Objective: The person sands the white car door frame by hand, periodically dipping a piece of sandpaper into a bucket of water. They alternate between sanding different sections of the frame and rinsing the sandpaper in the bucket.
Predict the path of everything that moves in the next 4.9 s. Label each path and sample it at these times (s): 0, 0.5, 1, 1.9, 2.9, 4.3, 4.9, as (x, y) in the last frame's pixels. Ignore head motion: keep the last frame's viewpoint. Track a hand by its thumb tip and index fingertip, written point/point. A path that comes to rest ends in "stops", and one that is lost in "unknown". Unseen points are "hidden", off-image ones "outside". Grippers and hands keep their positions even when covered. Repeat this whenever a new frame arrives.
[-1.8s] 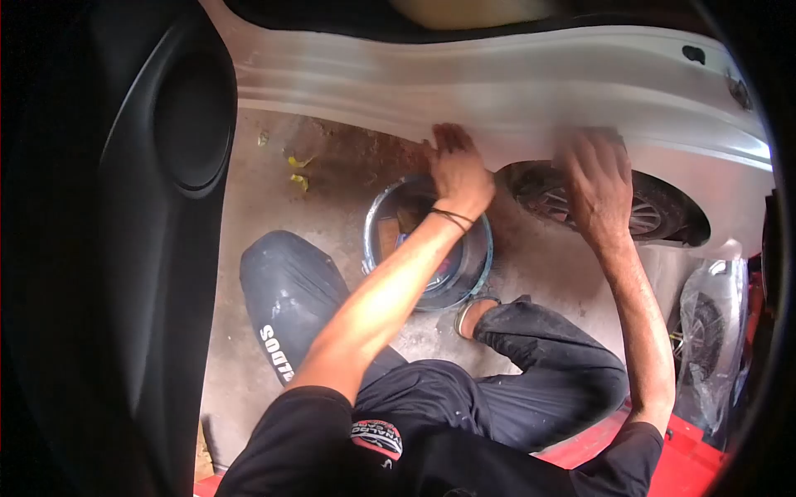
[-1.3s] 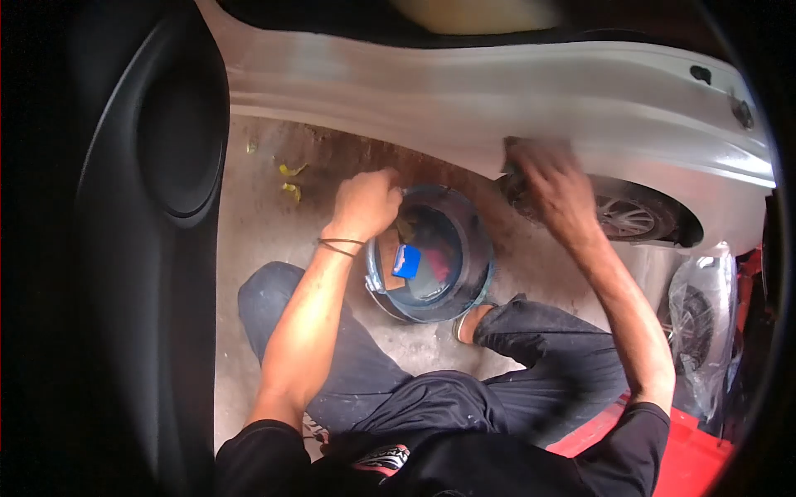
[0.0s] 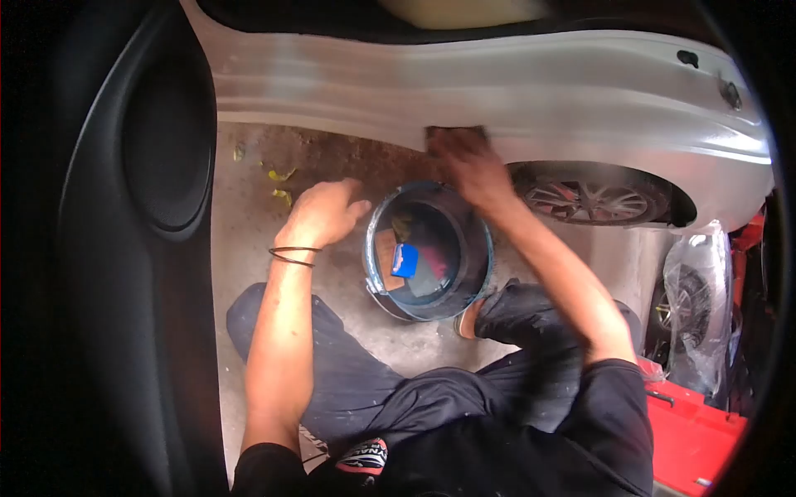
dark gray folded sandpaper: (455, 140) (477, 141) (488, 142) (552, 144) (575, 141) (344, 107) (296, 98)
left hand: (363, 203)/(353, 185) (367, 200)/(360, 183) (365, 200)/(354, 182) (349, 202)/(338, 184) (371, 202)/(361, 185) (367, 229)/(357, 206) (348, 238)/(337, 216)
right hand: (453, 165)/(440, 138) (476, 166)/(462, 141) (483, 169)/(469, 142) (548, 172)/(532, 142) (567, 172)/(556, 136) (360, 135)/(334, 110) (308, 126)/(288, 104)

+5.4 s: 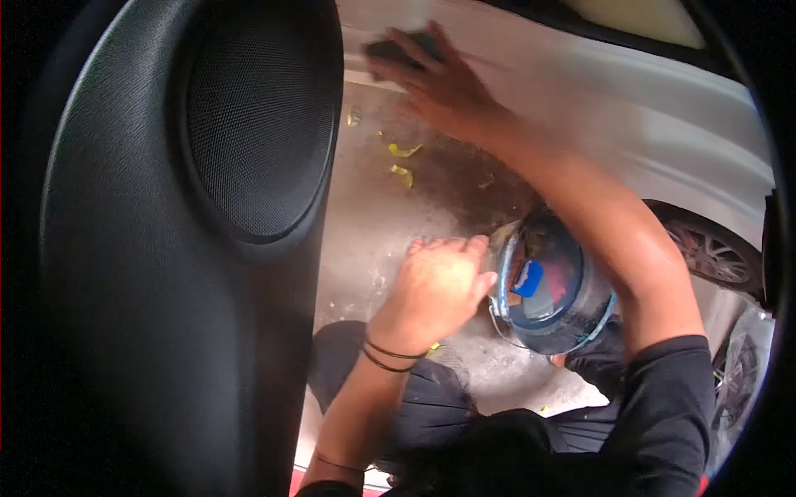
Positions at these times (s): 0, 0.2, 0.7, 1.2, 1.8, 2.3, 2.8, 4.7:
dark gray folded sandpaper: (402, 52) (349, 48) (440, 60) (557, 120) (545, 111) (538, 114) (514, 96) (425, 61)
left hand: (487, 273)/(479, 239) (491, 264)/(480, 236) (456, 251)/(444, 225) (470, 265)/(459, 231) (477, 303)/(453, 303) (541, 394)/(518, 382) (552, 393)/(546, 384) (519, 399)/(526, 377)
right hand: (403, 107)/(380, 72) (351, 89)/(329, 55) (450, 121)/(420, 74) (547, 168)/(535, 129) (535, 154)/(522, 111) (521, 162)/(519, 110) (501, 149)/(497, 93) (410, 117)/(401, 64)

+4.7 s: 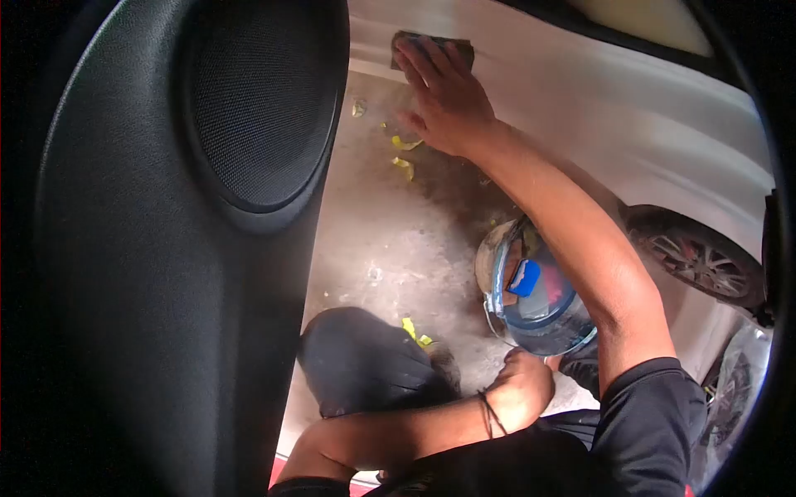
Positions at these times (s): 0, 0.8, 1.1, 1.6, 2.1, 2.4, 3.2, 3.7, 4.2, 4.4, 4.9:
dark gray folded sandpaper: (432, 53) (465, 60) (468, 60) (474, 61) (482, 64) (435, 38) (546, 76) (522, 64) (748, 189) (710, 173) (662, 196)
left hand: (510, 400)/(518, 378) (499, 415)/(499, 413) (518, 411)/(516, 408) (583, 426)/(584, 394) (627, 425)/(625, 407) (594, 464)/(612, 466) (636, 372)/(607, 389) (576, 374)/(554, 364) (593, 430)/(582, 424) (593, 476)/(596, 467) outside
right hand: (414, 108)/(408, 55) (478, 115)/(452, 70) (335, 61)/(327, 25) (465, 93)/(451, 58) (443, 93)/(448, 95) (515, 208)/(512, 200) (539, 125)/(533, 72) (510, 112)/(507, 64) (707, 213)/(735, 182) (690, 207)/(696, 172) (666, 231)/(667, 204)

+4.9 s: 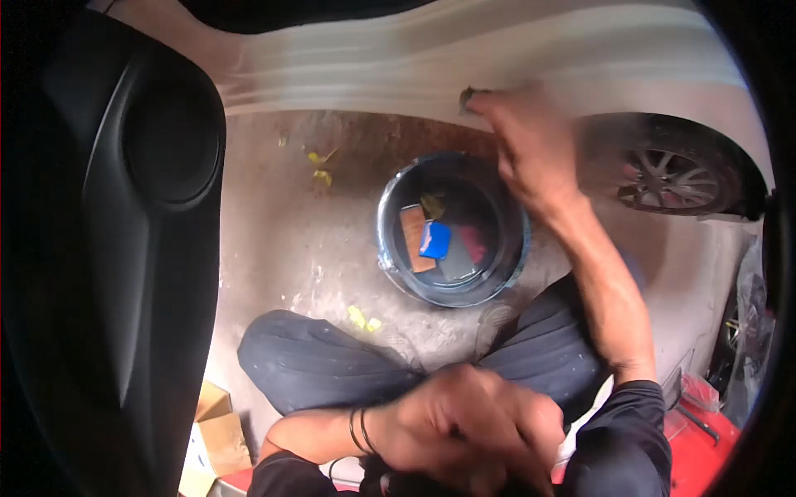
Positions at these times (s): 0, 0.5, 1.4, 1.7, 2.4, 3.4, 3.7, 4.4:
dark gray folded sandpaper: (474, 101) (492, 161) (437, 118) (419, 105) (403, 67) (474, 66) (383, 80) (421, 85)
left hand: (480, 483)/outside (447, 189)/(451, 184) (450, 216)/(445, 203) (419, 122)/(407, 114) (417, 89)/(416, 70) (482, 81)/(489, 63) (403, 95)/(392, 70) (431, 102)/(428, 76)
right hand: (506, 131)/(480, 104) (513, 147)/(491, 139) (490, 216)/(483, 201) (486, 211)/(480, 198) (488, 215)/(479, 203) (483, 214)/(478, 194) (490, 218)/(483, 203) (493, 210)/(491, 199)

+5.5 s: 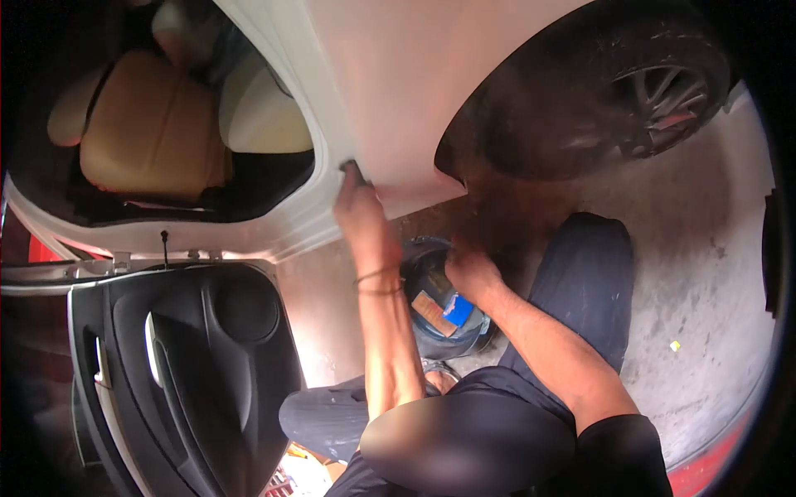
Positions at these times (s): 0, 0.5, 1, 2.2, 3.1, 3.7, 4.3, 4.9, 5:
dark gray folded sandpaper: (353, 174) (352, 178) (346, 159) (266, 53) (283, 74) outside (349, 297) (362, 284) (376, 285)
left hand: (366, 187)/(354, 162) (369, 209)/(349, 168) (369, 205)/(345, 154) (314, 108)/(285, 46) (300, 50)/(271, 52) outside (338, 280)/(328, 282) (366, 321)/(351, 285) (332, 324)/(342, 282)
right hand: (457, 263)/(457, 258) (464, 279)/(461, 266) (461, 275)/(465, 271) (457, 275)/(460, 269) (458, 273)/(461, 269) (457, 268)/(458, 263) (419, 282)/(414, 273) (353, 280)/(377, 294) (364, 274)/(387, 283)

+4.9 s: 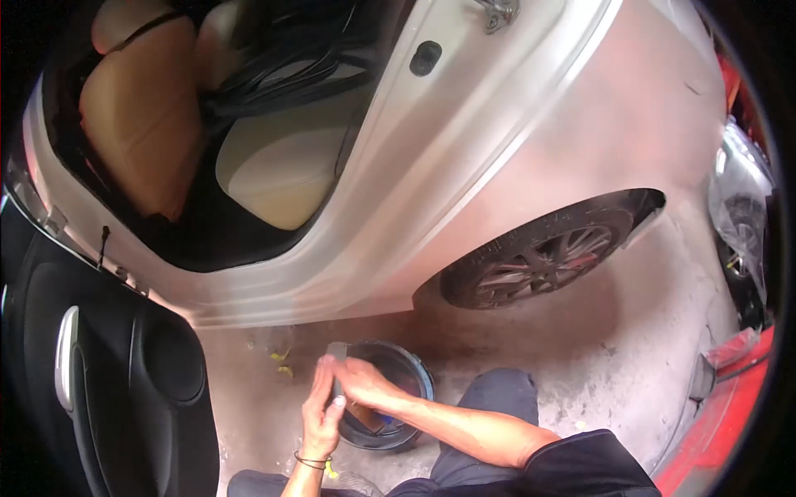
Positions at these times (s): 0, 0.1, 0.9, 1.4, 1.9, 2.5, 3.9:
dark gray folded sandpaper: (337, 363) (347, 367) (351, 375) (353, 379) (402, 243) (503, 120) (385, 246)
left hand: (344, 395)/(328, 362) (320, 392)/(324, 357) (336, 363)/(335, 350) (329, 377)/(328, 362) (344, 362)/(334, 358) stops
right hand: (331, 358)/(339, 378) (344, 353)/(352, 369) (371, 421)/(370, 413) (357, 384)/(357, 373) (403, 278)/(386, 252) (490, 165)/(472, 135) (376, 275)/(368, 259)

